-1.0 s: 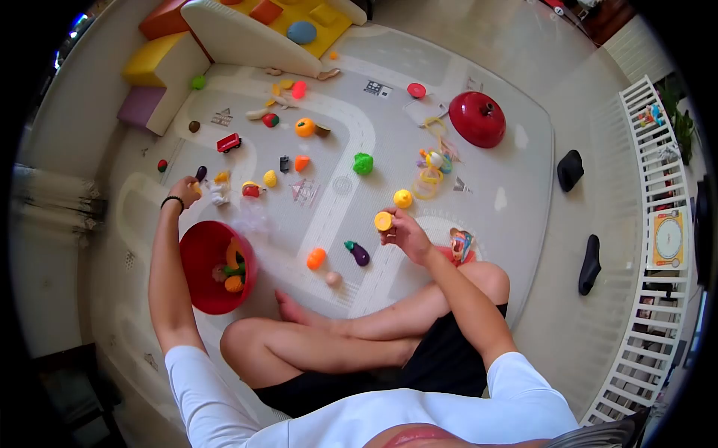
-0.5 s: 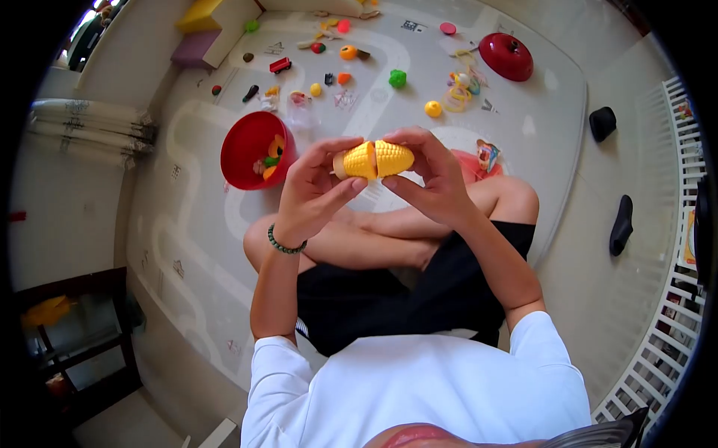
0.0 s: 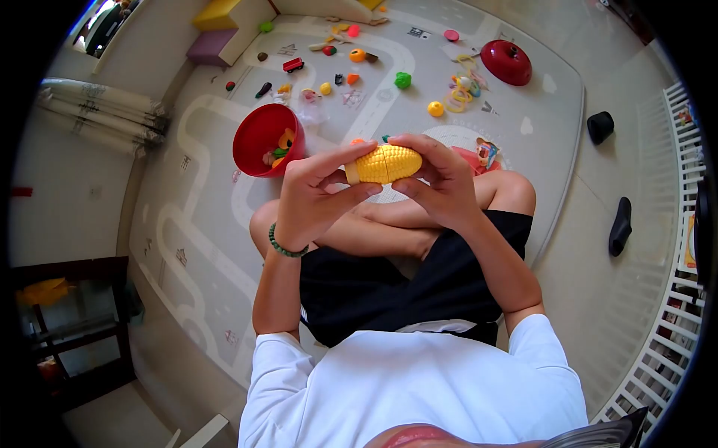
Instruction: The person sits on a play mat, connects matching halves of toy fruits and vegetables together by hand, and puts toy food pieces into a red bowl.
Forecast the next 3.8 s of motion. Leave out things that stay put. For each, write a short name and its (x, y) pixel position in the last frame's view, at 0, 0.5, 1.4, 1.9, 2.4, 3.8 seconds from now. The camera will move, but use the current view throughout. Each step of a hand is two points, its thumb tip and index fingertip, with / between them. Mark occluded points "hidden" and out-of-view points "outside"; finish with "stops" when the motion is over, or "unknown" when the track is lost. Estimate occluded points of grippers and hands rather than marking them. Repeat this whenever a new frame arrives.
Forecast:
yellow toy corn half with beige stem: (367, 167) (365, 159) (270, 143) hidden hidden (258, 168)
yellow toy corn half with rounded tip: (404, 162) (400, 156) (274, 141) hidden hidden (263, 159)
small yellow toy fruit piece: (325, 88) (325, 88) (325, 88) (325, 88) hidden (321, 163)
left hand: (373, 188)/(372, 142) (378, 178)/(368, 129) (281, 145)/(264, 147) (303, 101)/(295, 98) (329, 95)/(326, 84) (322, 169)/(321, 158)
right hand: (394, 184)/(394, 137) (391, 183)/(394, 125) (413, 181)/(409, 176) (405, 187)/(404, 182) (404, 177)/(401, 173) (306, 187)/(295, 174)

